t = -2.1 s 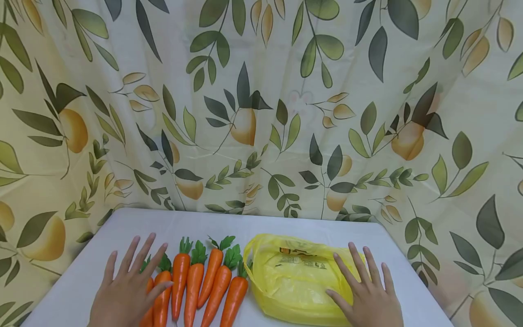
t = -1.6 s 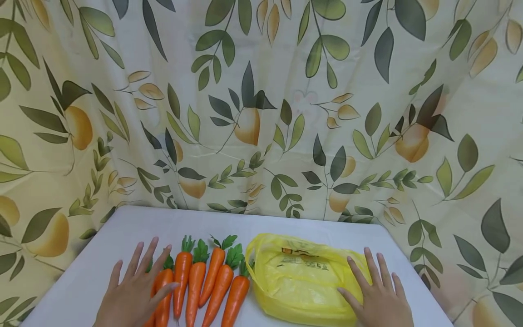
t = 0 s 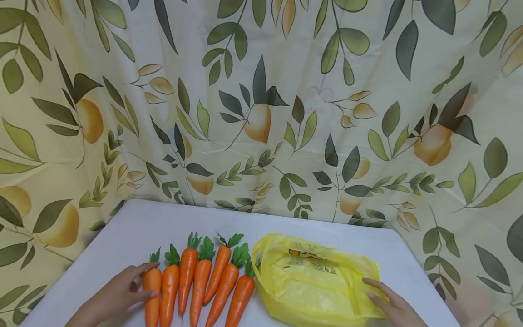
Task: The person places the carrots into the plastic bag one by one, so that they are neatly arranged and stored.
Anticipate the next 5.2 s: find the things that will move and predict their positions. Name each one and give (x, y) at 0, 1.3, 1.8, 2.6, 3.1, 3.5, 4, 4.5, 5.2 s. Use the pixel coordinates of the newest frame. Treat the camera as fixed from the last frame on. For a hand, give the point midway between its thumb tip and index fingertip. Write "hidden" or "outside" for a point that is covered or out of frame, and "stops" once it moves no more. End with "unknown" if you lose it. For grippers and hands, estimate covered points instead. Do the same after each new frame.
light orange toy carrot: (152, 296) (156, 281) (181, 273) (226, 262) (241, 259) (256, 260) (279, 269) (297, 276) (324, 290)
left hand: (169, 277) (174, 261) (196, 252) (240, 242) (256, 239) (273, 239) (295, 249) (314, 260) (340, 275)
right hand: (372, 284) (375, 290) (373, 292) (374, 293) (375, 294) (377, 293) (375, 292) (375, 290) (371, 290)

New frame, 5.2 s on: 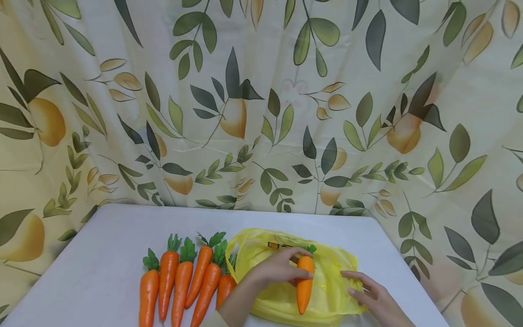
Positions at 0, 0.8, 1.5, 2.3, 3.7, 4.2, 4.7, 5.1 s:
light orange toy carrot: (305, 282) (319, 285) (318, 291) stops
left hand: (321, 267) (333, 269) (331, 274) (331, 275) (278, 252) (245, 250) (207, 248) (188, 251)
right hand: (351, 278) (349, 279) (345, 283) stops

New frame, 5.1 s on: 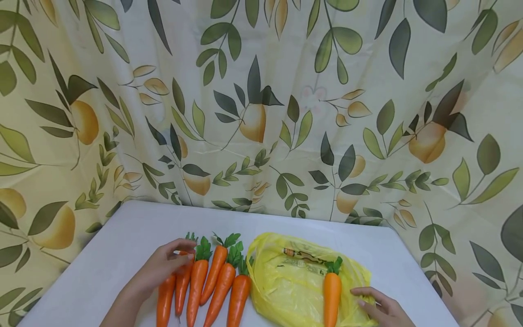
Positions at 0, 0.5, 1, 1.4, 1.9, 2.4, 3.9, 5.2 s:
orange toy carrot: (165, 296) (165, 296) (165, 296) (165, 296) (166, 295) (165, 294) (166, 292) (172, 279)
left hand: (205, 250) (182, 253) (173, 260) (178, 267) (181, 273) (182, 274) (183, 275) (188, 255)

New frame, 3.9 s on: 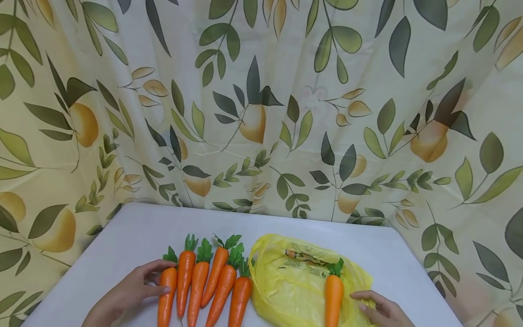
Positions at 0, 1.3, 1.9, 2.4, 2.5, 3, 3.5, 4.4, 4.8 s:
orange toy carrot: (167, 295) (172, 282) (188, 269) (211, 267) (216, 267) (229, 266) (247, 267) (279, 279) (290, 285)
left hand: (184, 277) (189, 257) (207, 245) (229, 242) (233, 243) (247, 241) (265, 242) (299, 255) (310, 261)

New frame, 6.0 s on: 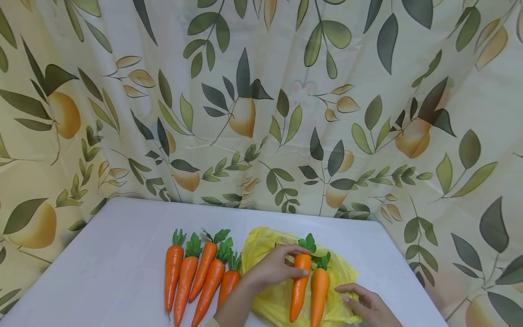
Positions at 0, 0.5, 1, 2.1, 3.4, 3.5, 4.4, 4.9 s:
left hand: (319, 264) (324, 266) (325, 269) (321, 273) (305, 261) (304, 260) (271, 248) (249, 244)

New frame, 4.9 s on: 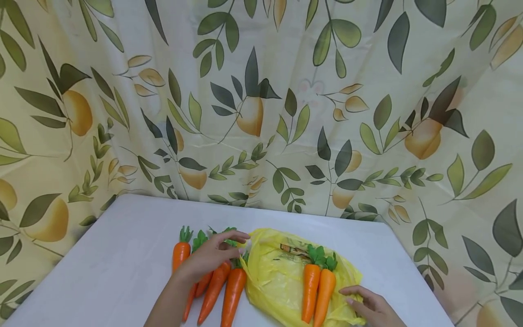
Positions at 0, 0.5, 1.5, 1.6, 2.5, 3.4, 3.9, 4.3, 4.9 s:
orange toy carrot: (180, 261) (180, 261) (180, 261) (180, 261) (180, 271) (178, 267) (175, 262) (183, 258) (203, 258)
left hand: (255, 243) (221, 236) (188, 239) (188, 241) (198, 252) (195, 249) (194, 242) (201, 237) (221, 236)

